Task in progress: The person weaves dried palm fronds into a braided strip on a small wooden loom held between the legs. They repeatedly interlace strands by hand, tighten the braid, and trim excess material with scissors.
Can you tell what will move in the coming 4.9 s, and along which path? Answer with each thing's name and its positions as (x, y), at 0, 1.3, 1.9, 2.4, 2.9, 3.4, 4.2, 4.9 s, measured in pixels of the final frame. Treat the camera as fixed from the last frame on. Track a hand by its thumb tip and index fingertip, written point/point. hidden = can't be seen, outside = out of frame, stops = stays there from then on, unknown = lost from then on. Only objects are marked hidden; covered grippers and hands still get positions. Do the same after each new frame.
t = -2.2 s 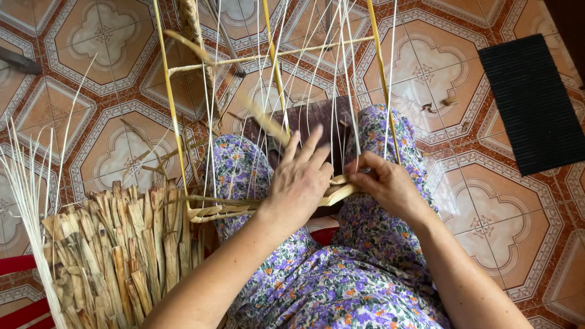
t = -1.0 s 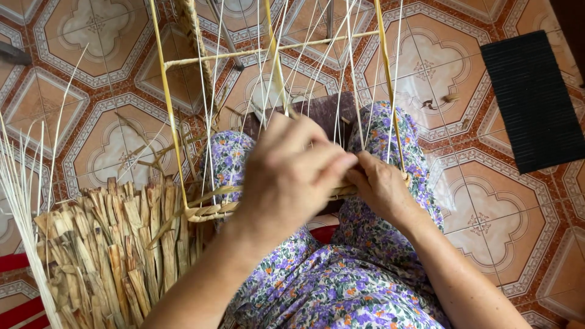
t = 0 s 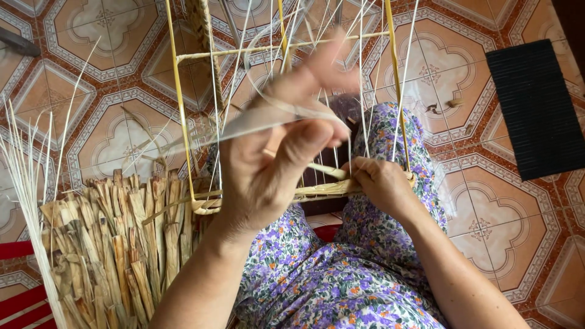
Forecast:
dried palm strand: hidden (227, 233) (289, 122) (289, 92) (267, 168) (293, 80) (223, 119) (212, 226)
dried palm strand: (311, 166) hidden (241, 174) (228, 187) (227, 196) (227, 187) hidden hidden
left hand: (331, 117)/(342, 52) (322, 192)/(326, 178) (341, 183)/(332, 172) (335, 176)/(329, 176) (334, 185)/(330, 182) (340, 156)/(342, 152) (323, 163)/(309, 120) (326, 184)/(320, 187)
right hand: (354, 172)/(346, 173) (369, 153)/(368, 144) (347, 176)/(349, 170) (367, 171)/(356, 166) (355, 176)/(347, 168) (350, 169)/(351, 164) (345, 175)/(336, 168) (355, 159)/(352, 147)

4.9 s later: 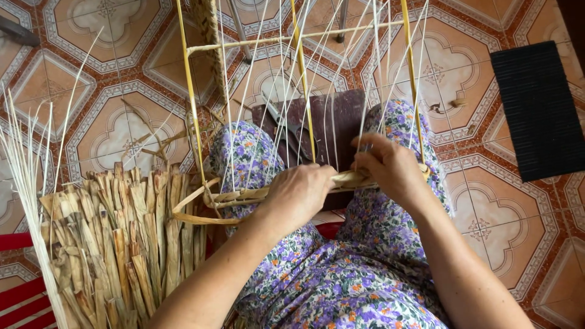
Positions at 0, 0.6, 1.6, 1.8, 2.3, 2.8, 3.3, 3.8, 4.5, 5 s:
dried palm strand: (215, 221) hidden hidden hidden hidden (272, 167) (302, 97) (247, 114) (311, 214) hidden
dried palm strand: hidden (286, 131) (290, 146) (271, 155) (225, 200) hidden hidden hidden hidden (269, 172)
left hand: (330, 181)/(323, 185) (266, 113)/(245, 109) (285, 80)/(256, 21) (315, 165)/(305, 114) (325, 221)/(321, 171) (268, 172)/(272, 165) (319, 162)/(333, 171) (276, 128)/(300, 100) (308, 208)/(306, 192) (268, 175)/(268, 175)
right hand: (359, 157)/(357, 145) (338, 170)/(339, 166) (339, 170)/(335, 174) (337, 176)/(334, 165) (339, 165)/(336, 153) (321, 179)/(320, 171) (333, 169)/(333, 165) (323, 174)/(318, 170) (327, 167)/(325, 157) (313, 188)/(306, 168)

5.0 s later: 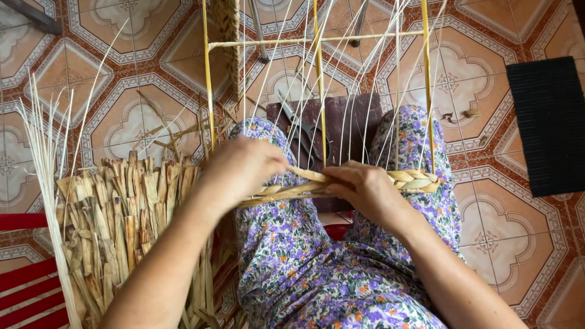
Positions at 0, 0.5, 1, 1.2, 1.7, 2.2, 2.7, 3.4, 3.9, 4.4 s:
yellow weaving frame with white strings and braid: (323, 108) (325, 112) (325, 110) (324, 109) (326, 109) (317, 112) (321, 112) (318, 112) (338, 107) (336, 102)
dried palm strand: hidden hidden hidden hidden hidden (233, 144) (278, 117) (251, 178) (257, 187) (249, 181)
dried palm strand: (288, 168) (305, 101) (314, 147) hidden hidden hidden (282, 206) (287, 207) (297, 220) (294, 188)
left hand: (288, 171)/(287, 171) (314, 161)/(315, 156) (320, 159)/(311, 156) (283, 169)/(297, 168) (287, 203)/(287, 191) (316, 185)/(302, 185) (305, 165)/(308, 171) (279, 189)/(269, 179) (272, 187)/(262, 187) (296, 191)/(304, 168)
right hand: (331, 187)/(325, 167) (342, 165)/(349, 158) (336, 168)/(335, 170) (341, 162)/(334, 154) (347, 162)/(339, 155) (313, 183)/(311, 171) (317, 172)/(317, 168) (305, 180)/(307, 175) (334, 169)/(335, 165) (353, 139)/(351, 140)

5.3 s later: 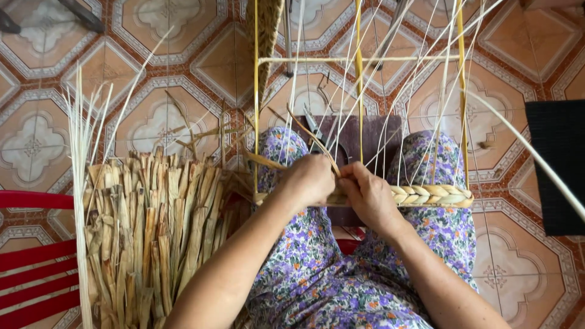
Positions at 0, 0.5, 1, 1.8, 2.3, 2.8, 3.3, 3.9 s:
dried palm strand: (315, 139) (310, 169) (306, 200) (285, 213) (291, 213) hidden hidden hidden
long dried palm strand: hidden hidden hidden (212, 210) (170, 180) (218, 220) (246, 220) (246, 217)
left hand: (327, 176)/(323, 190) (320, 132)/(341, 140) (314, 194)/(303, 185) (210, 169)/(212, 168) (139, 109)/(139, 115) (329, 196)/(336, 186) (331, 190)/(329, 189) (330, 186)/(328, 186)
right hand: (342, 181)/(343, 176) (342, 180)/(340, 181) (337, 186)/(341, 184) (341, 186)/(341, 178) (341, 184)/(343, 178) (346, 172)/(343, 174) (431, 99)/(433, 78) (345, 188)/(346, 184)

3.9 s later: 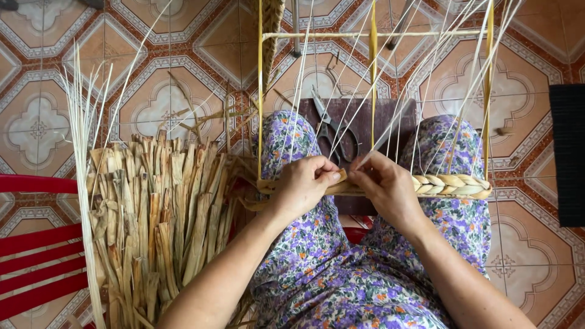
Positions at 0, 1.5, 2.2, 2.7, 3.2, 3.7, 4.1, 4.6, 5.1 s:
dried palm strand: hidden hidden (288, 119) (341, 99) (279, 180) (258, 174) hidden hidden hidden
long dried palm strand: (251, 206) hidden hidden (275, 236) (268, 245) (230, 235) (232, 176) (239, 107) (218, 99)
left hand: (338, 174)/(336, 175) (319, 189)/(323, 178) (319, 177)/(311, 191) (328, 144)/(333, 159) (288, 177)/(286, 174) (299, 190)/(307, 184) (297, 188)/(291, 171) (320, 169)/(328, 174) (222, 134)/(259, 134)
right hand: (353, 176)/(354, 171) (353, 171)/(353, 164) (338, 176)/(341, 170) (347, 169)/(345, 168) (327, 177)/(325, 174) (340, 168)/(337, 164) (315, 184)/(317, 177) (333, 178)/(332, 174) (316, 174)/(313, 173)

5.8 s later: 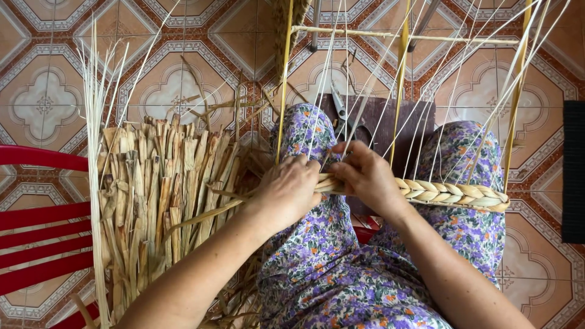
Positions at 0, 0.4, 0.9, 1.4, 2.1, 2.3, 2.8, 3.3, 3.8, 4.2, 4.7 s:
long dried palm strand: (219, 210) hidden hidden hidden (177, 205) (213, 158) (291, 67) (257, 83) (230, 180) (212, 186) hidden
left hand: (326, 199)/(310, 180) (311, 179)/(307, 169) (321, 161)/(327, 163) (309, 171)/(307, 148) (276, 183)/(288, 176) (281, 177)/(277, 171) (296, 151)/(302, 150) (298, 155)/(305, 169) (275, 173)/(271, 179) (280, 180)/(280, 165) (281, 152)/(287, 158)
right hand: (338, 163)/(336, 156) (316, 180)/(314, 168) (334, 168)/(332, 163) (316, 170)/(312, 166) (322, 166)/(320, 157) (303, 175)/(302, 166) (313, 165)/(313, 160) (309, 161)/(308, 159) (304, 161)/(305, 159) (306, 166)/(304, 157) (294, 164)/(295, 162)

